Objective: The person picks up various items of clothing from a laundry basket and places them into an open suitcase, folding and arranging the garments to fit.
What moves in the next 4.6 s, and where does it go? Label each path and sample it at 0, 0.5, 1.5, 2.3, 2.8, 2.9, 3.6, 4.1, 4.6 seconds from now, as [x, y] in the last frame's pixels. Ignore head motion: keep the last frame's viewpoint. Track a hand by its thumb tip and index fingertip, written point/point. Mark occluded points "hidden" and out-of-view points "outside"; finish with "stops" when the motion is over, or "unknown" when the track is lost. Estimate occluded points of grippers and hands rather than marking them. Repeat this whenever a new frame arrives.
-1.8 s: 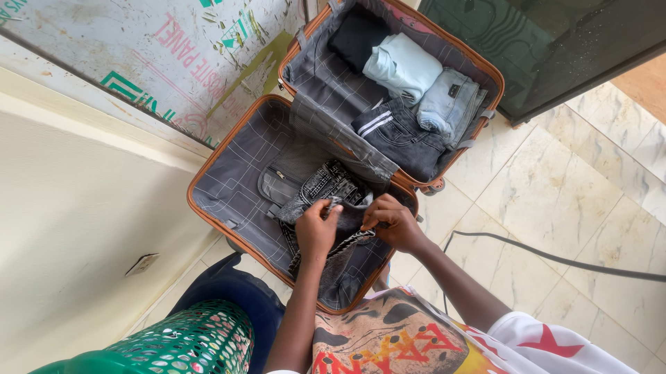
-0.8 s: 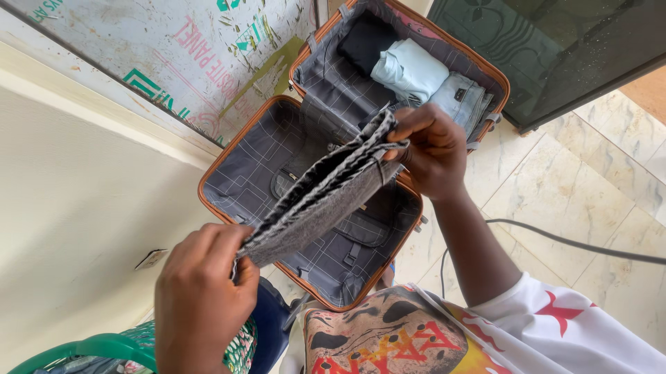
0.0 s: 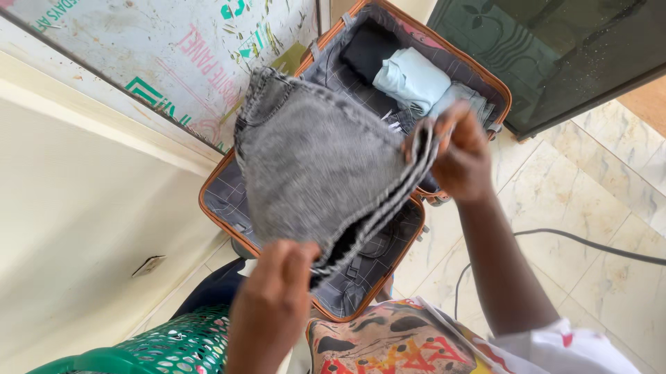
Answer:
gray acid-wash denim shorts: [317, 171] [323, 206] [310, 189] [300, 182] [293, 182] [292, 184] [304, 187] [307, 194] [305, 197]
left hand: [297, 274]/[308, 252] [339, 308]/[339, 296] [348, 249]/[330, 225] [307, 244]/[311, 233] [269, 205]/[268, 204] [262, 201]/[260, 202] [312, 211]/[294, 190] [297, 249]/[293, 208] [276, 239]/[287, 218]
right hand: [443, 146]/[446, 140] [400, 232]/[395, 220] [337, 236]/[327, 213] [359, 206]/[344, 199] [324, 179]/[330, 159] [319, 180]/[326, 153] [339, 193]/[349, 180] [339, 238]/[319, 200] [338, 216]/[312, 206]

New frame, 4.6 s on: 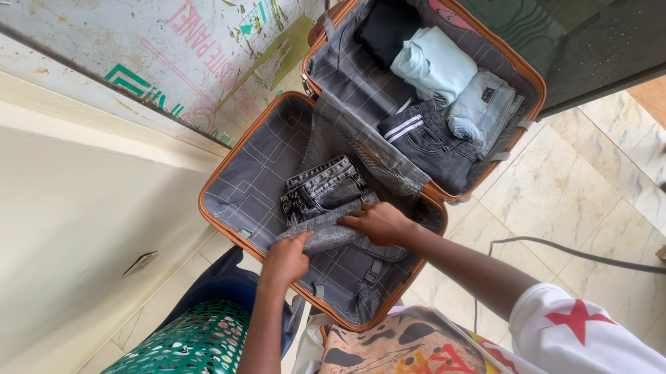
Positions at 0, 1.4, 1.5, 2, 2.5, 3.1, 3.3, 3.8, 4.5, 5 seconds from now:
gray acid-wash denim shorts: [329, 206] [341, 212] [352, 206] [408, 179] [400, 138] [358, 40] [355, 50] [349, 63] [344, 63] [363, 74]
left hand: [298, 254]/[308, 228] [322, 236]/[329, 220] [342, 236]/[339, 217] [400, 203]/[378, 187] [378, 131]/[363, 128] [407, 88]/[364, 85] [415, 94]/[377, 82] [414, 94]/[383, 83] [408, 106]/[382, 96] [413, 100]/[381, 93]
right hand: [365, 228]/[337, 217] [371, 220]/[356, 192] [383, 215]/[373, 183] [448, 217]/[422, 180] [440, 181]/[422, 131] [392, 75]/[369, 44] [387, 85]/[364, 67] [388, 87]/[375, 51] [337, 83]/[319, 63] [341, 85]/[324, 63]

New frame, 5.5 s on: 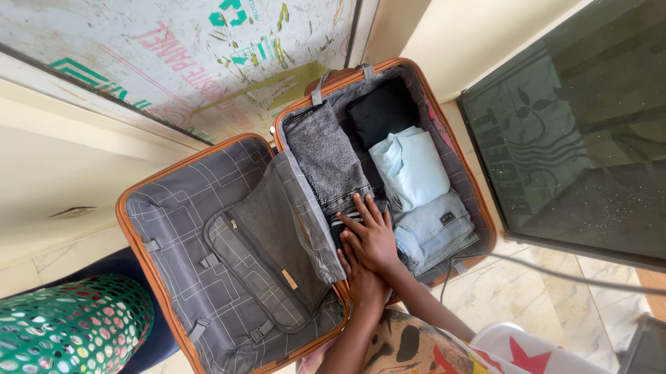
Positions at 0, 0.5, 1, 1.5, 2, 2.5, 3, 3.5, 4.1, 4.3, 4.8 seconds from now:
left hand: [389, 258]/[362, 230] [394, 279]/[366, 243] [228, 317]/[224, 296] [156, 340]/[162, 338] outside outside outside outside outside outside outside
right hand: [346, 232]/[341, 216] [351, 236]/[348, 221] [227, 308]/[230, 287] [156, 344]/[158, 320] outside outside outside outside outside outside outside

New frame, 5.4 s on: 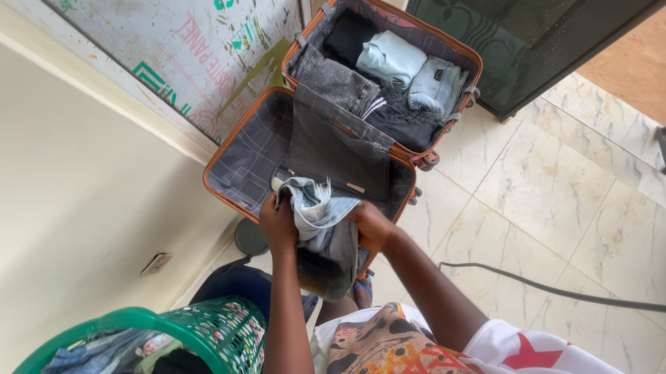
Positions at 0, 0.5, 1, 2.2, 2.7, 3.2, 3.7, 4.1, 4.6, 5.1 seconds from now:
light blue frayed denim shorts: [321, 223] [317, 202] [327, 183] [338, 198] [325, 163] [327, 200] [349, 199] [349, 188] [330, 177] [334, 168]
left hand: [284, 190]/[292, 199] [297, 213]/[307, 214] [284, 167]/[303, 159] [311, 180]/[321, 176] [279, 176]/[292, 168] [279, 194]/[284, 191] [335, 207]/[322, 205] [305, 203]/[301, 200] [277, 214]/[270, 205] [270, 212]/[261, 209]
right hand: [340, 217]/[327, 211] [338, 184]/[310, 170] [352, 168]/[337, 170] [343, 153]/[330, 172] [354, 162]/[341, 155] [375, 156]/[373, 128] [352, 198]/[351, 183] [382, 181]/[384, 170] [380, 126]/[372, 132] [393, 113]/[388, 107]

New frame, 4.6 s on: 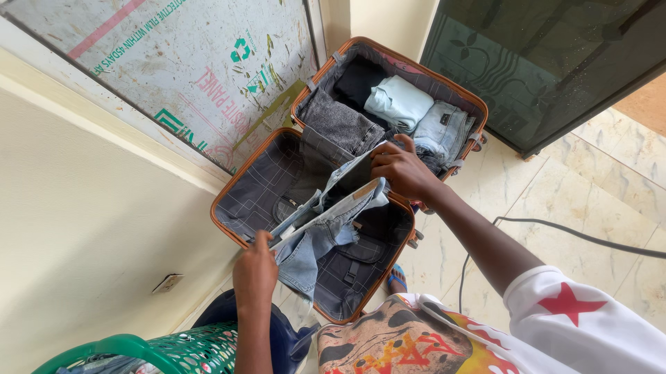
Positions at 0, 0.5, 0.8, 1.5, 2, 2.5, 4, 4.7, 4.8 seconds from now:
light blue frayed denim shorts: [325, 220] [327, 215] [320, 217] [320, 217] [308, 216] [297, 218] [317, 211] [328, 210] [321, 208]
left hand: [270, 252]/[264, 243] [261, 253]/[253, 250] [267, 230]/[262, 228] [295, 202]/[289, 196] [270, 213]/[259, 205] [269, 214]/[258, 206] [280, 214]/[274, 210] [285, 205]/[284, 206] [296, 203]/[297, 204]
right hand: [378, 173]/[369, 179] [389, 163]/[385, 157] [386, 170]/[377, 152] [340, 207]/[356, 184] [358, 223]/[364, 185] [340, 244]/[341, 225] [382, 186]/[383, 167] [362, 183]/[362, 172] [340, 208]/[340, 191]

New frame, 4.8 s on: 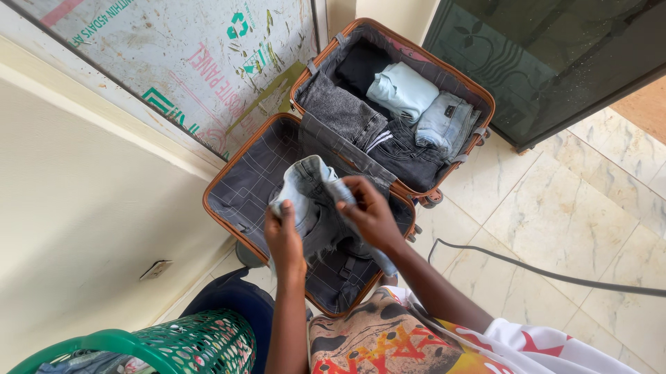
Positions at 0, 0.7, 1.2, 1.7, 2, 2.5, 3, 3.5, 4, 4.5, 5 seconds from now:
light blue frayed denim shorts: [317, 208] [323, 227] [307, 220] [296, 227] [293, 231] [290, 226] [292, 221] [293, 212] [288, 201] [296, 211] [326, 209]
left hand: [291, 203]/[292, 203] [296, 235]/[290, 209] [294, 273]/[306, 245] [325, 281]/[318, 260] [321, 283]/[317, 261] [323, 254]/[315, 237] [307, 246]/[310, 235] [304, 263]/[273, 210] [274, 210]/[263, 218] [279, 212]/[268, 224] [310, 210]/[297, 196]
right hand: [337, 208]/[337, 190] [329, 218]/[330, 194] [356, 247]/[335, 236] [308, 201]/[321, 171] [306, 216]/[300, 193] [324, 223]/[302, 214] [333, 232]/[313, 221] [319, 217]/[323, 200] [303, 190]/[325, 183] [314, 204]/[330, 194] [349, 218]/[349, 195]

